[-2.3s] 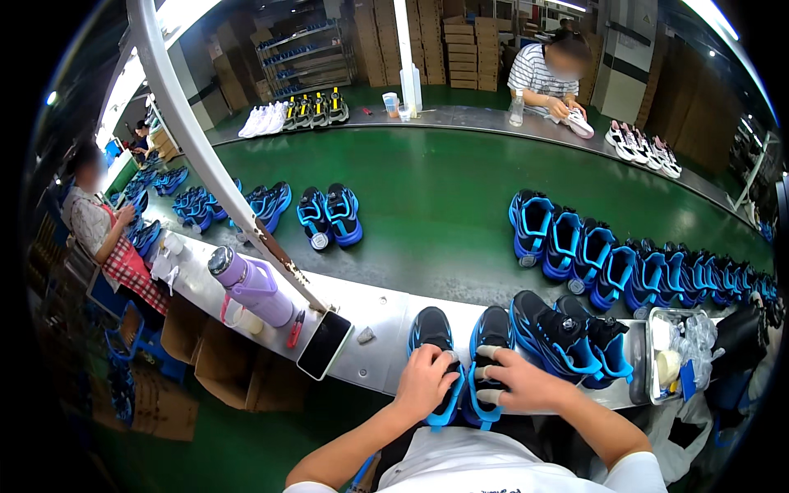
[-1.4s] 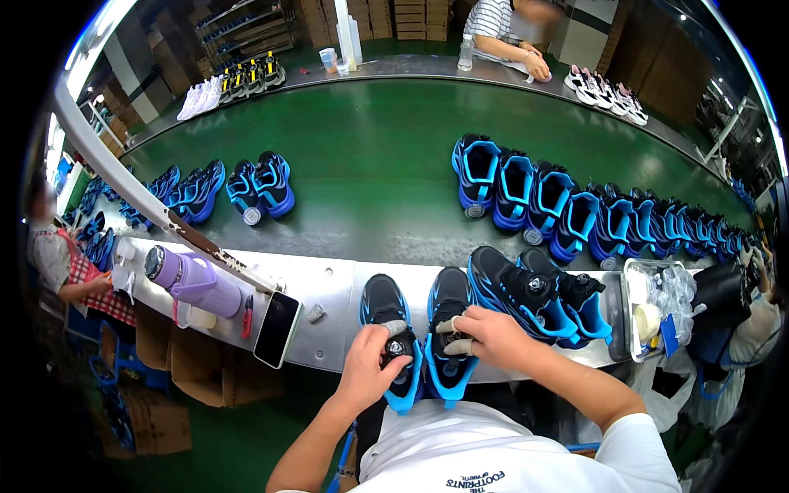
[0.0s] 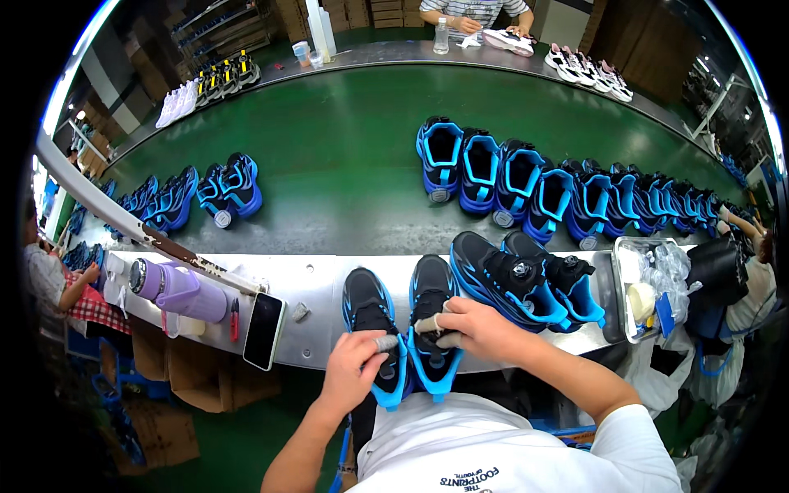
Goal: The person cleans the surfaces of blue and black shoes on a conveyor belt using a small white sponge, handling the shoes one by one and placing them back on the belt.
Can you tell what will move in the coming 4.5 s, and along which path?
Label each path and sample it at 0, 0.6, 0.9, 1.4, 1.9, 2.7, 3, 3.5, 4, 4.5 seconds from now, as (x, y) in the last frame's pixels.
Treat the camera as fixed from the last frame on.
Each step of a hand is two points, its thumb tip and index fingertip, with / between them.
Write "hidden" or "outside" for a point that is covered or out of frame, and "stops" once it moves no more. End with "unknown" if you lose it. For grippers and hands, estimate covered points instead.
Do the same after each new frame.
black and blue sneaker: (372, 335) (372, 330) (372, 330) (372, 330) (372, 330) (381, 332) (380, 333) (378, 332) (379, 331) (340, 281)
black and blue sneaker: (433, 325) (432, 319) (427, 319) (424, 317) (426, 317) (438, 325) (435, 324) (434, 325) (436, 323) (393, 282)
left hand: (384, 356)/(387, 341) (418, 376)/(422, 364) (440, 358)/(453, 360) (439, 359)/(457, 363) (439, 359)/(456, 361) (400, 357)/(387, 331) (393, 358)/(386, 328) (391, 363)/(394, 336) (394, 388)/(391, 362) (386, 319)/(370, 311)
right hand: (435, 346)/(430, 327) (440, 348)/(415, 311) (430, 350)/(397, 321) (428, 347)/(404, 328) (418, 350)/(396, 323) (466, 295)/(453, 274) (452, 303)/(441, 284) (444, 306)/(432, 289) (445, 309)/(433, 289) (499, 307)/(485, 280)

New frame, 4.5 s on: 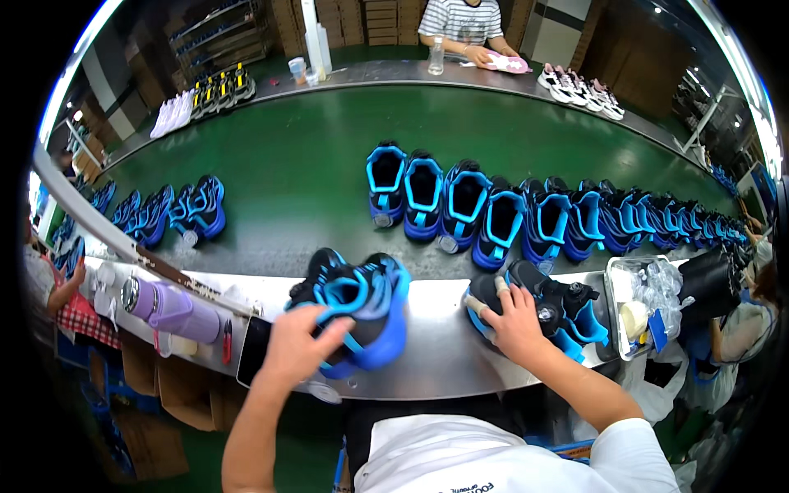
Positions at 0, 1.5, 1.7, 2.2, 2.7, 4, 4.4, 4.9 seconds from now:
black and blue sneaker: (323, 308) (264, 198) stops
black and blue sneaker: (376, 311) (301, 194) stops
black and blue sneaker: (386, 182) (390, 351) (395, 354) (394, 350) (399, 356) (409, 358) (414, 357) (426, 354)
black and blue sneaker: (423, 195) (442, 345) (445, 347) (446, 341) (450, 346) (463, 347) (471, 346) (473, 342)
left hand: (369, 346)/(354, 337) (392, 381)/(373, 358) (396, 370)/(407, 350) (409, 378)/(412, 373) (417, 376)/(412, 367) (418, 379)/(407, 363) (423, 374)/(413, 359) (473, 403)/(477, 389)
right hand: (485, 333)/(470, 305) (465, 363)/(448, 326) (458, 342)/(439, 321) (448, 372)/(441, 355) (461, 365)/(454, 354) (454, 366)/(445, 345) (465, 370)/(458, 351) (470, 367)/(461, 347)

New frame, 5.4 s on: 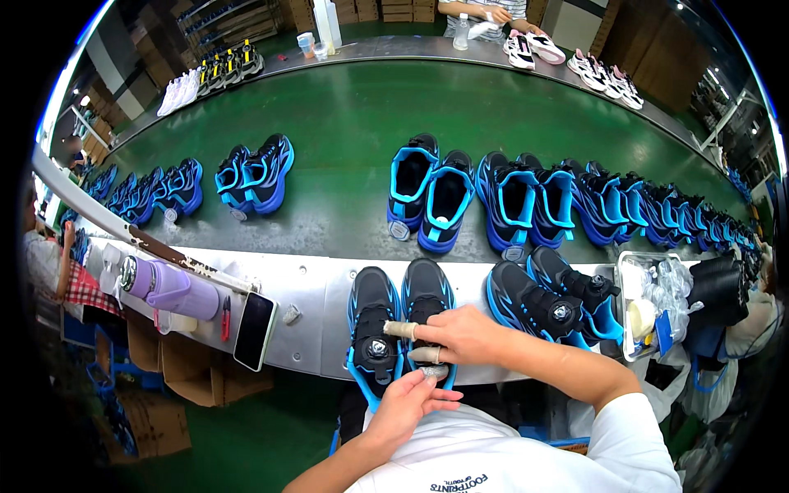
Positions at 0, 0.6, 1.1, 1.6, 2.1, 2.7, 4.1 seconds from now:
black and blue sneaker: (375, 335) (375, 335) (375, 335) (402, 339) (410, 340) (419, 341) (299, 177)
black and blue sneaker: (428, 325) (442, 323) (452, 324) (465, 329) (470, 330) (473, 331) (380, 162)
left hand: (432, 376)/(443, 375) (443, 364)/(456, 366) (452, 364)/(465, 364) (420, 365)/(413, 338) (419, 357)/(413, 328) (434, 359)/(423, 332) (327, 232)/(316, 211)
right hand: (424, 357)/(395, 324) (441, 354)/(410, 335) (445, 358)/(417, 336) (462, 316)/(450, 277) (470, 315)/(455, 283) (478, 311)/(462, 289) (499, 235)/(490, 223)

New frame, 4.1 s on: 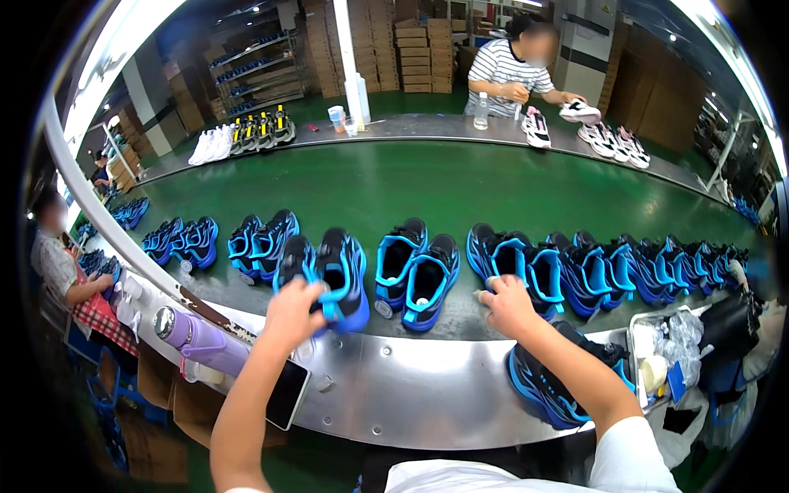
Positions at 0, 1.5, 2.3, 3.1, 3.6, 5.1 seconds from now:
black and blue sneaker: (343, 279) (325, 265) stops
black and blue sneaker: (398, 263) (413, 411) stops
black and blue sneaker: (430, 282) (464, 411) (469, 412) (472, 418) (470, 416) (468, 411)
left hand: (326, 310)/(317, 291) (409, 423)/(421, 409) (423, 441)/(423, 424) (427, 427)/(422, 416) (429, 428)/(423, 414) (432, 432)/(428, 421)
right hand: (488, 314)/(480, 302) (479, 413)/(462, 392) (465, 442)/(456, 413) (462, 428)/(451, 414) (466, 421)/(466, 405) (473, 428)/(471, 411)

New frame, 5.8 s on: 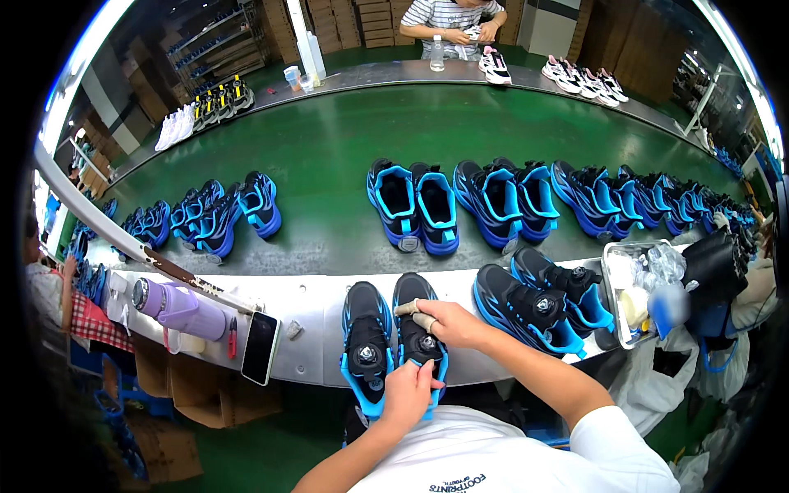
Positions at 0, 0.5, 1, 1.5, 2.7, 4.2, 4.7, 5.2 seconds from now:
black and blue sneaker: (367, 346) (367, 346) (367, 346) (367, 343) (373, 352) (359, 336) (240, 260) (251, 258)
black and blue sneaker: (420, 341) (420, 339) (419, 338) (418, 341) (419, 341) (406, 343) (286, 185) (239, 180)
black and blue sneaker: (435, 210) (435, 210) (435, 210) (435, 210) (435, 210) (435, 210) (435, 210) (365, 205)
left hand: (431, 360)/(436, 366) (428, 367)/(439, 369) (429, 368)/(440, 369) (391, 373)/(383, 360) (385, 365)/(374, 342) (413, 401)/(400, 384) (298, 221)/(290, 204) (309, 247)/(300, 231)
right hand: (413, 319)/(400, 308) (425, 361)/(396, 342) (420, 360)/(389, 333) (423, 312)/(418, 282) (369, 304)/(359, 282) (395, 291)/(384, 281) (412, 268)/(402, 253) (396, 250)/(401, 232)

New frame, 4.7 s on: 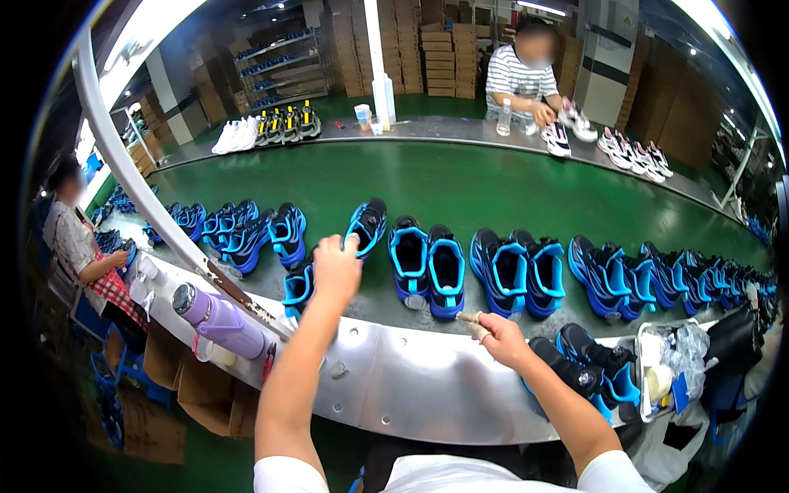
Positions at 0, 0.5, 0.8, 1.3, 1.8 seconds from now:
black and blue sneaker: (300, 291) (308, 290) (315, 284) (333, 248) (333, 252)
black and blue sneaker: (365, 230) (317, 214) stops
black and blue sneaker: (409, 260) (409, 260) (409, 260) (409, 260) (398, 279)
black and blue sneaker: (445, 271) (445, 270) (440, 269) (429, 271) (444, 336)
left hand: (367, 267)/(362, 249) (370, 292)/(363, 275) (339, 298)/(335, 287) (369, 265)/(371, 253) (412, 305)/(408, 290)
right hand: (470, 331)/(462, 315) (454, 310)/(460, 294) (444, 311)/(451, 292) (445, 309)/(449, 293) (454, 382)/(458, 362)

